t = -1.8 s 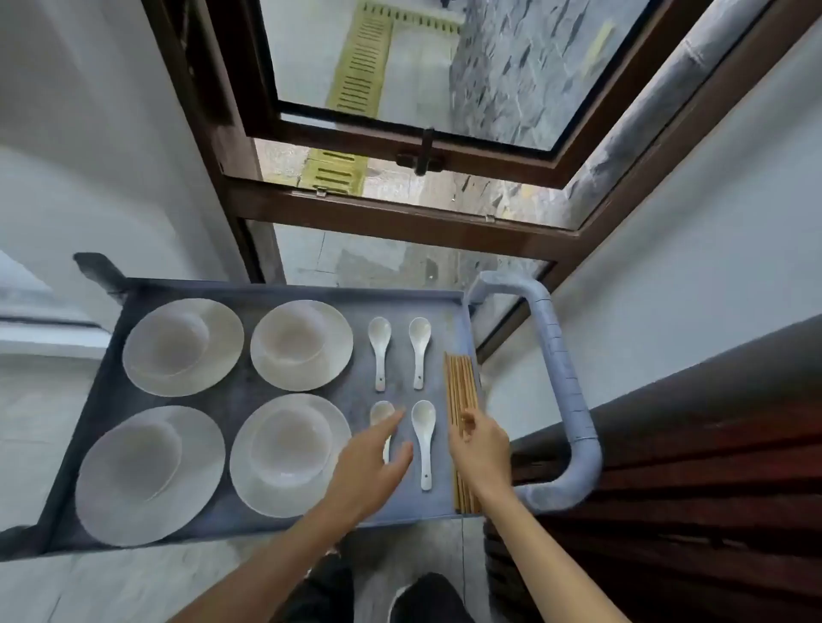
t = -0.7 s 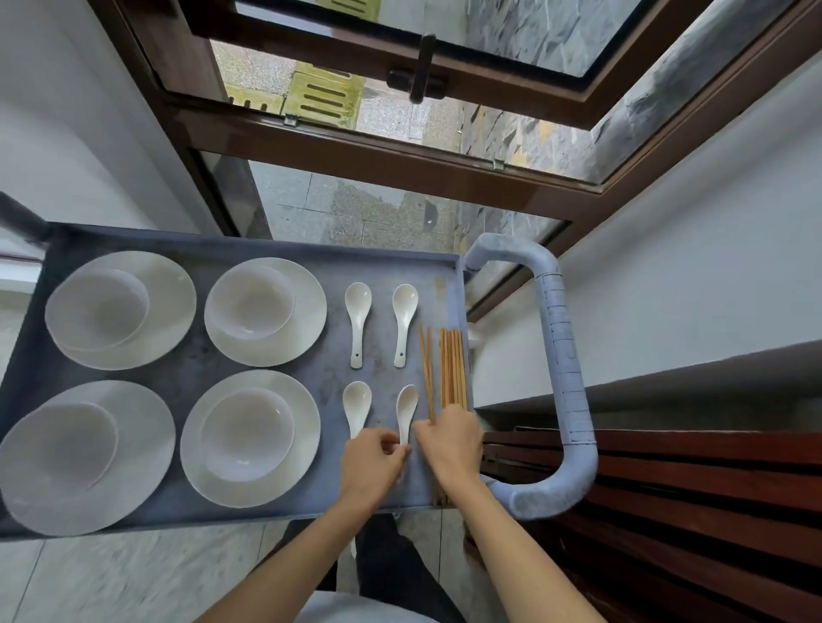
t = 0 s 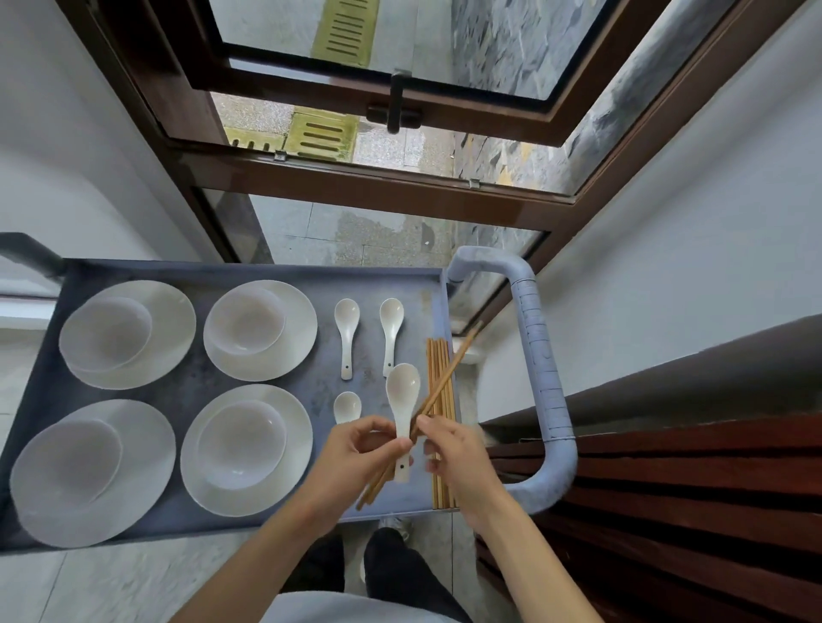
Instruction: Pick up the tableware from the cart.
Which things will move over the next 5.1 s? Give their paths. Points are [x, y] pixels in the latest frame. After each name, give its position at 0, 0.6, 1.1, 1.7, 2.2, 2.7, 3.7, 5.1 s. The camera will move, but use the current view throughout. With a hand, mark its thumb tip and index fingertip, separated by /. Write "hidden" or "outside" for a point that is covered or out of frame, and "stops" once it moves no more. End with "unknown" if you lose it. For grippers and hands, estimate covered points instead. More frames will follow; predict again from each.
white bowl and plate set: [244, 448] [244, 448] [244, 448] [247, 448] [231, 449] outside hidden hidden
white ceramic spoon: [402, 409] [432, 439] [371, 422] [322, 413] [318, 409] [242, 503] hidden hidden
pair of wooden chopsticks: [421, 414] [452, 438] [381, 423] [324, 402] [320, 403] [236, 491] hidden hidden
left hand: [409, 441]/[411, 435] [435, 465]/[436, 472] [180, 507]/[191, 517] [213, 462]/[186, 461] [190, 473]/[156, 457] outside unknown
right hand: [416, 418]/[403, 435] [410, 418]/[386, 445] [346, 426]/[330, 425] [264, 416]/[304, 415] [255, 421]/[282, 407] [171, 582]/[220, 535] unknown

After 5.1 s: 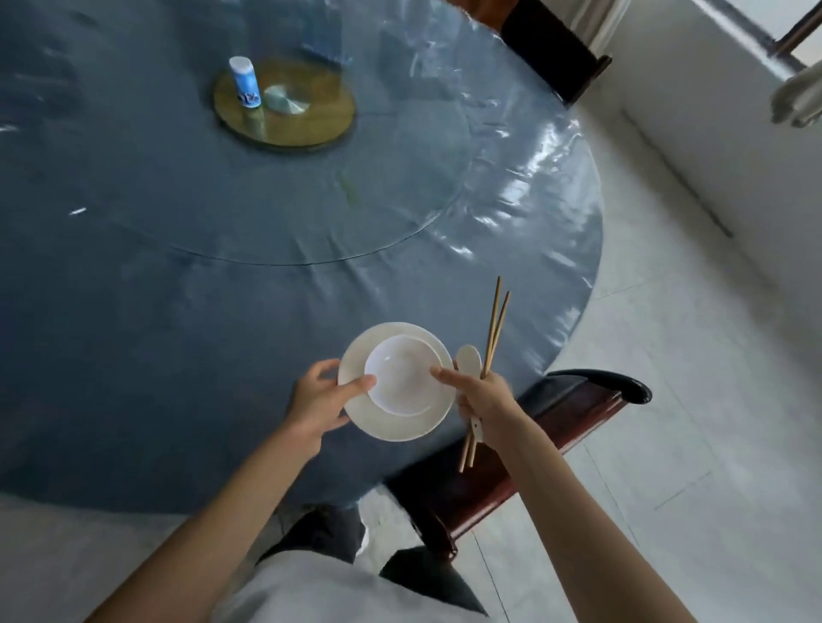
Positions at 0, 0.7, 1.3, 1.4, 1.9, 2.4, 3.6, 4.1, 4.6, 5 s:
white bowl and plate set: [399, 379] [423, 363] [428, 358] [429, 357] [435, 351] stops
white ceramic spoon: [470, 378] [474, 339] [474, 332] [475, 330] [483, 325] [520, 301] [444, 368] [444, 359] [447, 351] hidden
pair of wooden chopsticks: [485, 374] [484, 330] [485, 323] [486, 321] [493, 318] [539, 282] [476, 341] [468, 343] [473, 340] [516, 352]
left hand: [374, 377]/[352, 363] [407, 366]/[384, 359] [414, 363]/[391, 357] [415, 362]/[395, 354] [420, 356]/[413, 354] [515, 328]/[516, 330] [463, 381]/[457, 385] [451, 366]/[441, 384] [451, 376]/[442, 393] [446, 452]/[388, 425]
right hand: [432, 370]/[447, 383] [446, 345]/[456, 351] [450, 341]/[459, 343] [451, 338]/[459, 342] [459, 329]/[468, 338] [510, 284]/[491, 300] [471, 349]/[466, 338] [460, 346]/[463, 344] [477, 336]/[475, 332] [462, 404]/[428, 362]

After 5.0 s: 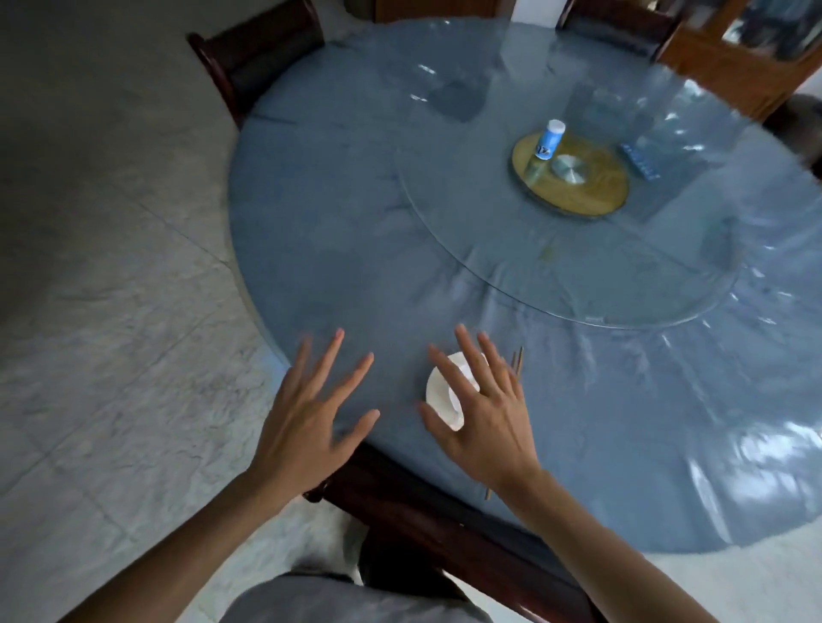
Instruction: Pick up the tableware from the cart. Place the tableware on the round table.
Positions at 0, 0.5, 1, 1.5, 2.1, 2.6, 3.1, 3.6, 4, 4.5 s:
left hand: [375, 412]/[368, 356] outside outside unknown
right hand: [423, 404]/[434, 350] [33, 550]/[17, 452] outside outside unknown

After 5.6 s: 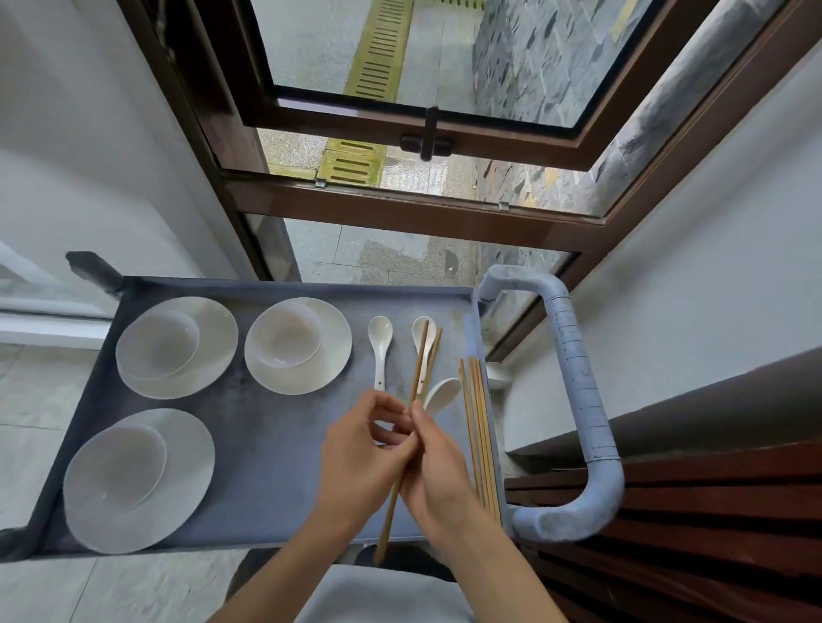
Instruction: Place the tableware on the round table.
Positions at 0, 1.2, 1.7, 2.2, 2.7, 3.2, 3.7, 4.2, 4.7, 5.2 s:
white bowl and plate set: [295, 343] [295, 342] [299, 349] [271, 355] [108, 478] hidden hidden hidden hidden hidden
white ceramic spoon: [434, 402] [361, 323] [363, 331] [345, 329] [203, 377] outside hidden hidden hidden hidden
pair of wooden chopsticks: [407, 437] [357, 349] [359, 354] [350, 357] [239, 409] outside hidden hidden hidden hidden
left hand: [421, 432]/[412, 415] [263, 347]/[260, 367] [266, 351]/[258, 356] [228, 373]/[214, 368] [44, 565]/[12, 538] unknown
right hand: [413, 404]/[378, 410] [316, 321]/[342, 330] [319, 332]/[346, 333] [297, 340]/[324, 339] [151, 437]/[170, 414] unknown

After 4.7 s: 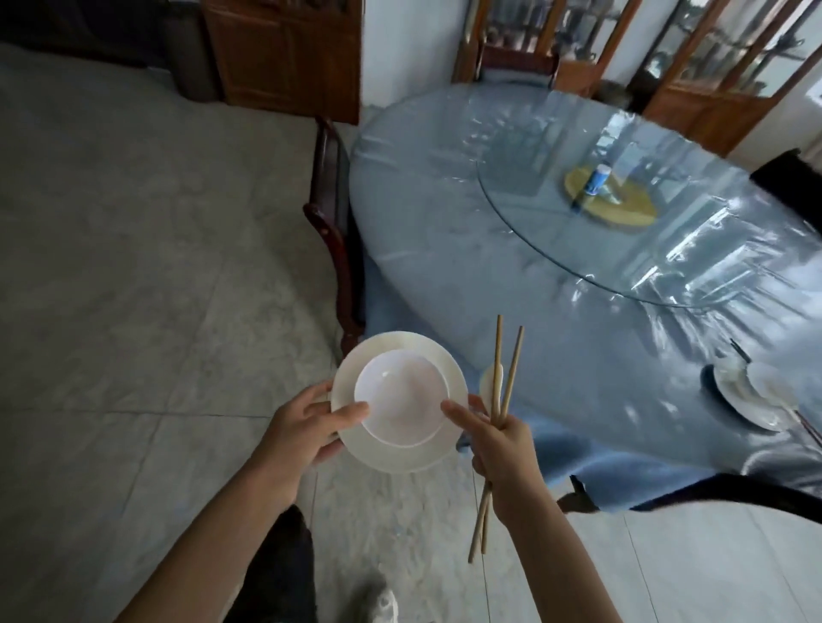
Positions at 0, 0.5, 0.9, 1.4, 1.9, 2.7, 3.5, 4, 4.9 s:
white bowl and plate set: [399, 401] [348, 247] [374, 199] [400, 187] [410, 182] stops
white ceramic spoon: [493, 394] [409, 248] [418, 200] [430, 198] [425, 188] [424, 127] [414, 110] [414, 122] [412, 168]
pair of wooden chopsticks: [493, 438] [404, 277] [408, 221] [416, 210] [410, 193] [407, 132] [394, 113] [391, 120] [408, 199]
left hand: [366, 405]/[350, 378] [319, 233]/[314, 218] [352, 179]/[353, 175] [388, 165]/[389, 167] [406, 164]/[408, 164] [409, 127]/[415, 133] [406, 117]/[413, 127] [408, 129]/[411, 127] [407, 169]/[411, 165]
right hand: [447, 403]/[453, 400] [372, 248]/[383, 265] [390, 203]/[390, 207] [408, 188]/[410, 200] [411, 175]/[410, 188] [408, 131]/[422, 124] [398, 110]/[413, 108] [396, 116]/[405, 114] [412, 191]/[419, 198]

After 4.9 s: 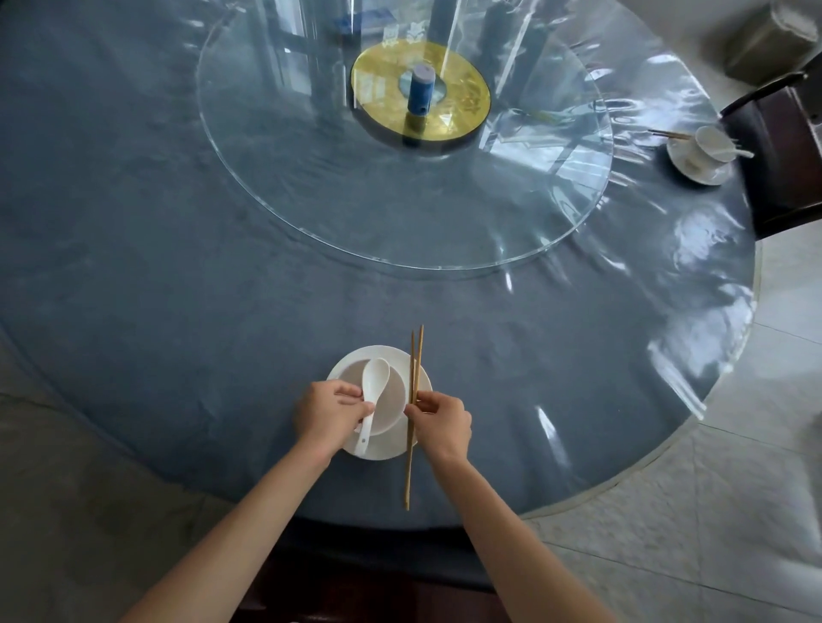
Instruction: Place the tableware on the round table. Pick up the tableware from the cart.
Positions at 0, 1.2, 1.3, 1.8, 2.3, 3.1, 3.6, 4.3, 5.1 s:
white ceramic spoon: [371, 398] [365, 413] [364, 414] [364, 414] hidden hidden hidden hidden hidden
left hand: [374, 408]/[364, 397] [446, 467]/[453, 409] [501, 495]/[505, 425] outside outside outside outside outside outside
right hand: [406, 406]/[413, 394] [519, 495]/[537, 438] [565, 515]/[584, 455] outside outside outside outside outside outside

